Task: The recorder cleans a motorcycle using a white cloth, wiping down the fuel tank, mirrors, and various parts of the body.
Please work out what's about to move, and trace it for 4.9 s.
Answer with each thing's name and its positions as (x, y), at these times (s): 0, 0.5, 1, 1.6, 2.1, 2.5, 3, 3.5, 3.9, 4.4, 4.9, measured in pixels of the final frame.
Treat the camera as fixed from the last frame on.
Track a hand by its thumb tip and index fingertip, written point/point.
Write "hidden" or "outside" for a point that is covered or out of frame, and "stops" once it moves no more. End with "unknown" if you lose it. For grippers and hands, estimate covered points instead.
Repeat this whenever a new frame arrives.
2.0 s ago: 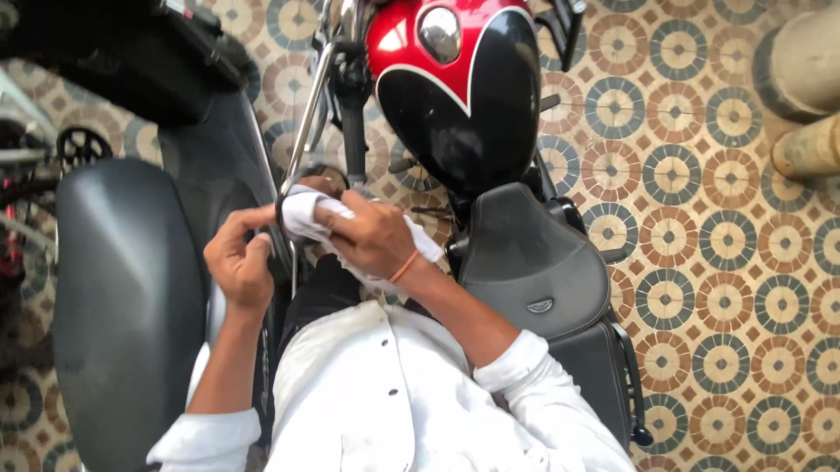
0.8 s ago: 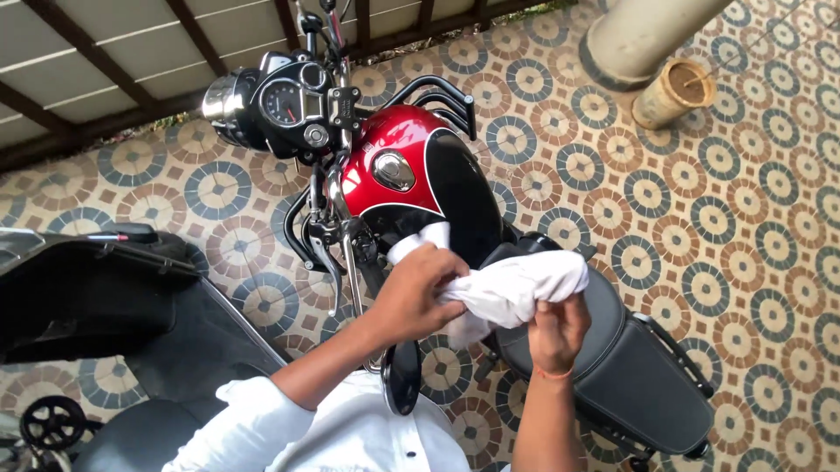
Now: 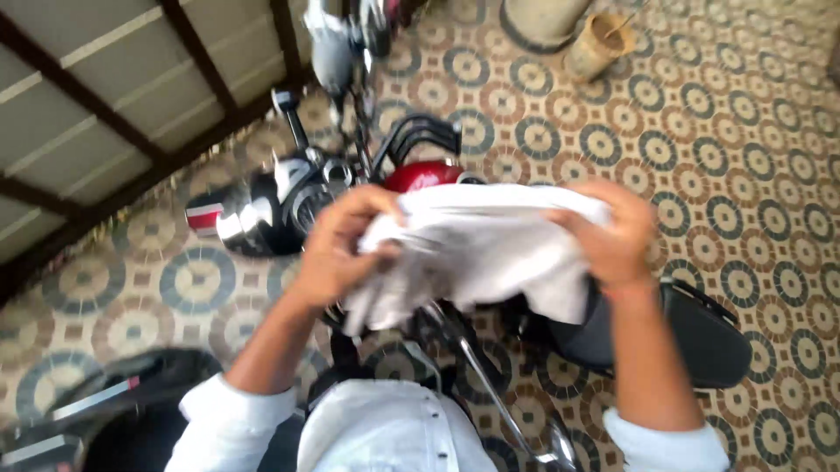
white cloth: (475, 244) (322, 198) (332, 207) (303, 180) (294, 184) (264, 157) (291, 184) (309, 186) (268, 157) (301, 198) (301, 203)
left hand: (395, 252)/(393, 219) (308, 220)/(292, 186) (322, 248)/(316, 227) (298, 195)/(271, 156) (291, 147)/(288, 146) (262, 180)/(251, 149) (275, 143)/(272, 149) (282, 151)/(283, 158) (231, 198)/(231, 177) (239, 207)/(257, 206) (250, 259)/(268, 263)
right hand: (542, 215)/(557, 196) (364, 205)/(377, 160) (373, 220)/(354, 203) (315, 208)/(300, 166) (284, 144)/(298, 132) (262, 173)/(259, 140) (281, 140)/(288, 128) (294, 153)/(290, 141) (243, 192)/(240, 171) (207, 186)/(228, 181) (203, 225)/(209, 224)

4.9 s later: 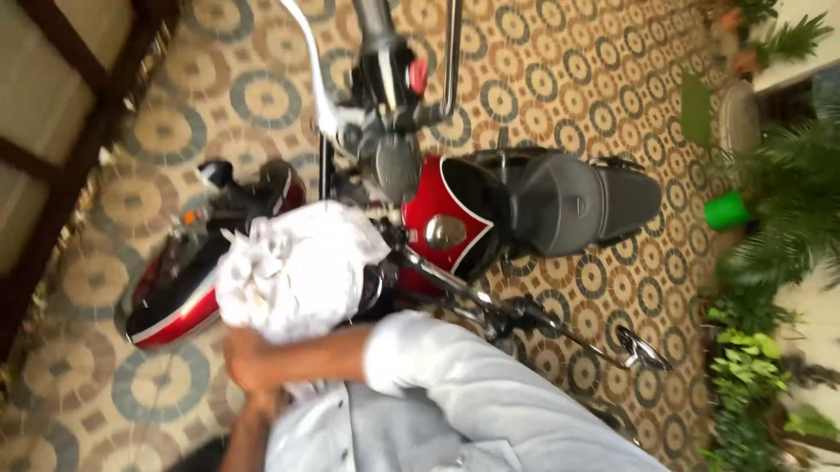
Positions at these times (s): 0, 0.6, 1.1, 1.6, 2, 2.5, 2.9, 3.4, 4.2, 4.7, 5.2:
white cloth: (302, 269) (305, 269) (297, 267) (297, 281) (341, 289) (359, 261) (359, 272) (370, 286) (366, 285) (355, 267) (337, 264)
left hand: (276, 348)/(292, 339) (271, 374)/(278, 356) (255, 363)/(245, 341) unknown
right hand: (250, 362)/(251, 356) (219, 292)/(224, 258) (262, 334)/(258, 317) (310, 323)/(302, 302) (405, 300)/(404, 271) (379, 248)/(390, 218) (385, 269)/(398, 243) (394, 291)/(400, 267) (398, 306)/(404, 272) (377, 274)/(393, 233) (359, 265)/(378, 227)

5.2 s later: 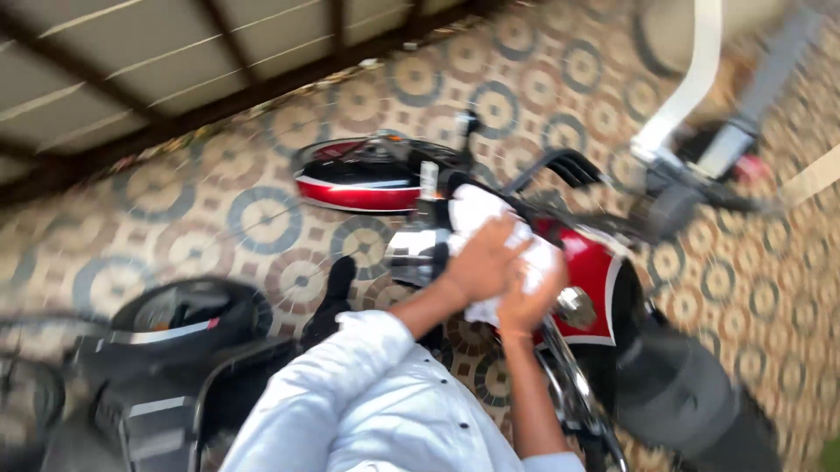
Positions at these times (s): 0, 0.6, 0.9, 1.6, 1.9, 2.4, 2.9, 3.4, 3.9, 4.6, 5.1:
white cloth: (501, 249) (495, 244) (519, 248) (508, 260) (512, 231) (466, 283) (537, 244) (497, 267) (427, 329) (454, 345) (449, 333)
left hand: (518, 268)/(531, 239) (519, 282)/(534, 248) (548, 238)/(544, 216) (499, 270)/(497, 228) (498, 215)/(492, 187) (456, 317)/(455, 279) (549, 277)/(561, 237) (471, 324)/(484, 291) (421, 320)/(415, 312) (433, 319)/(449, 311) (438, 310)/(452, 302)
right hand: (518, 264)/(558, 251) (514, 277)/(554, 262) (553, 238)/(583, 235) (509, 282)/(540, 261) (506, 239)/(537, 210) (480, 323)/(496, 310) (541, 281)/(574, 264) (487, 323)/(516, 322) (442, 343)/(453, 327) (485, 342)/(480, 325) (476, 321)/(464, 310)

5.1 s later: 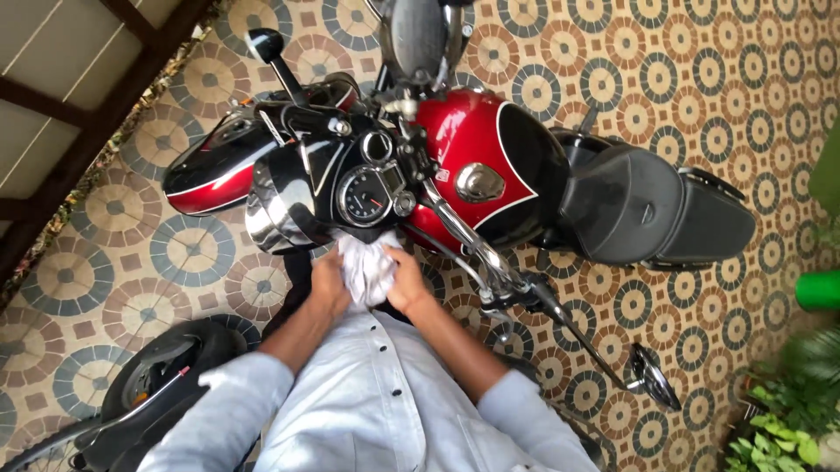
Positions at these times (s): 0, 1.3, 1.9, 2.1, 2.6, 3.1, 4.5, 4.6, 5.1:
white cloth: (367, 269) (279, 221) (254, 181) (265, 201) (253, 176) (261, 242) (402, 313) (407, 297) (320, 185)
left hand: (346, 253)/(358, 239) (278, 183)/(291, 160) (262, 143)/(285, 128) (274, 153)/(290, 144) (261, 132)/(282, 112) (266, 172)/(278, 167) (349, 312)/(349, 303) (329, 297)/(330, 281) (80, 98)/(118, 92)
right hand: (386, 245)/(372, 241) (349, 231)/(333, 222) (337, 220)/(318, 214) (338, 221)/(319, 217) (296, 222)/(279, 224) (289, 262)/(282, 263) (454, 299)/(459, 277) (464, 294)/(474, 267) (510, 230)/(534, 212)

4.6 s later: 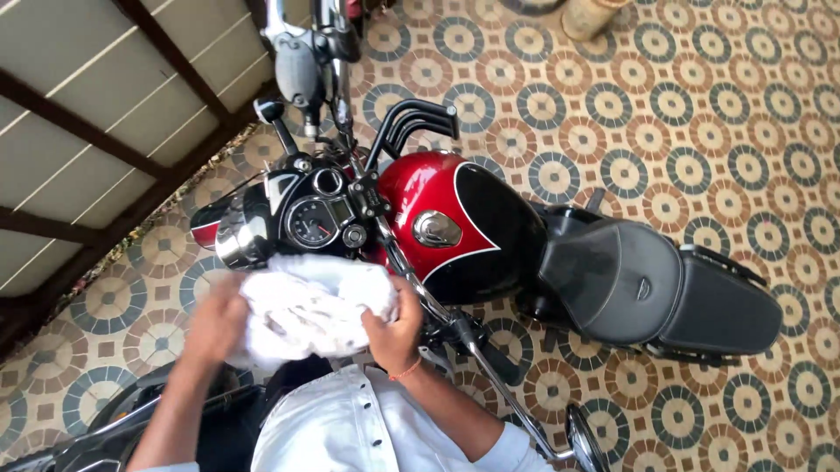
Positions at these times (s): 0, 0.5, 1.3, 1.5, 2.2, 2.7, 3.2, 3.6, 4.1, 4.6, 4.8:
white cloth: (315, 309) (226, 183) (307, 183) (317, 191) (316, 177) (305, 149) (310, 142) (310, 131) (320, 153) (323, 152) (298, 132)
left hand: (244, 299)/(257, 289) (67, 105)/(101, 107) (335, 148)/(353, 148) (313, 166)/(329, 131) (298, 148)/(322, 128) (278, 137)/(289, 101) (288, 145)/(308, 121) (280, 122)/(291, 96) (287, 132)/(296, 110) (278, 126)/(281, 117) (265, 107)/(268, 101)
right hand: (365, 310)/(377, 284) (401, 246)/(425, 231) (346, 175)/(359, 162) (369, 196)/(379, 188) (360, 191)/(372, 176) (341, 179)/(353, 163) (325, 165)/(336, 152) (333, 175)/(343, 160) (347, 191)/(371, 176) (358, 204)/(373, 190) (333, 184)/(343, 178)

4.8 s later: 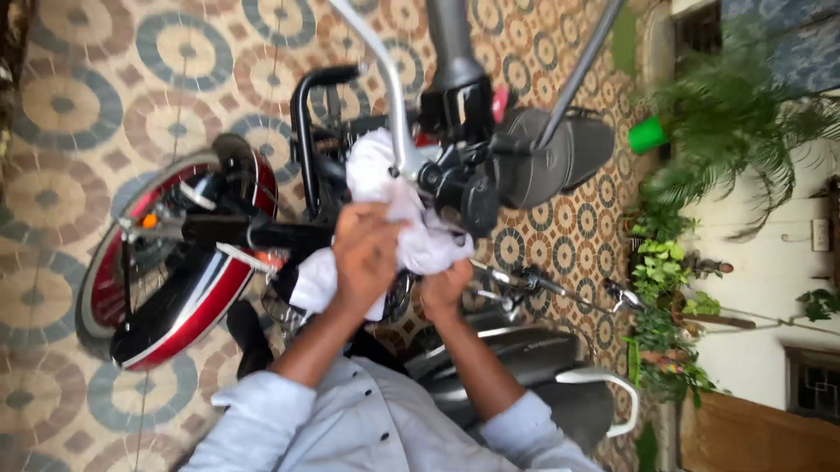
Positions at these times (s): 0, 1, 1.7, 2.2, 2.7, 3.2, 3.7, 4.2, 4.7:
white cloth: (390, 226) (415, 250) (400, 258) (425, 221) (413, 236) (409, 204) (396, 206) (391, 237) (484, 227)
left hand: (399, 235)/(406, 230) (423, 246)/(428, 237) (394, 223)/(366, 191) (395, 168)/(372, 125) (367, 200)/(360, 166) (382, 202)/(377, 167) (375, 220)/(368, 184) (324, 259)/(324, 232) (467, 307)/(470, 283)
right hand: (427, 247)/(428, 235) (447, 251)/(454, 237) (443, 249)/(445, 233) (471, 187)/(470, 164) (466, 229)/(465, 211) (463, 241)/(467, 197) (442, 233)/(469, 190) (482, 248)/(483, 225) (512, 117)/(515, 87)

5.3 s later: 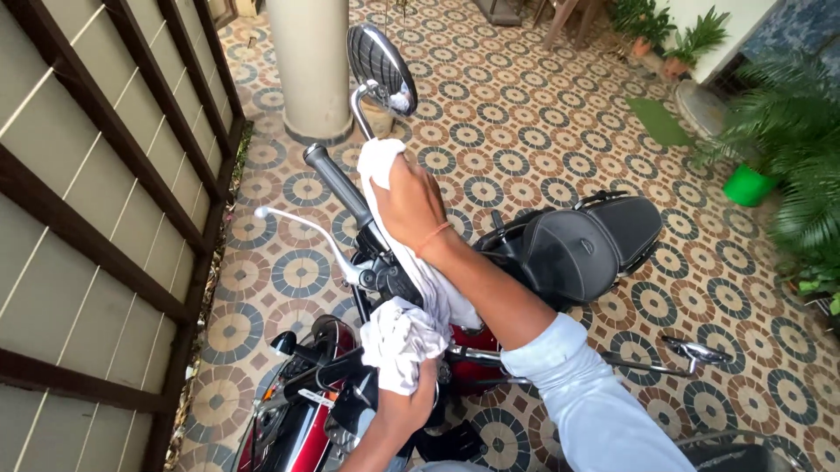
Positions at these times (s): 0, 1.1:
white cloth: (409, 282) (442, 341)
left hand: (428, 359)/(430, 341) (431, 415)/(430, 384)
right hand: (373, 173)/(376, 159) (464, 299)/(469, 285)

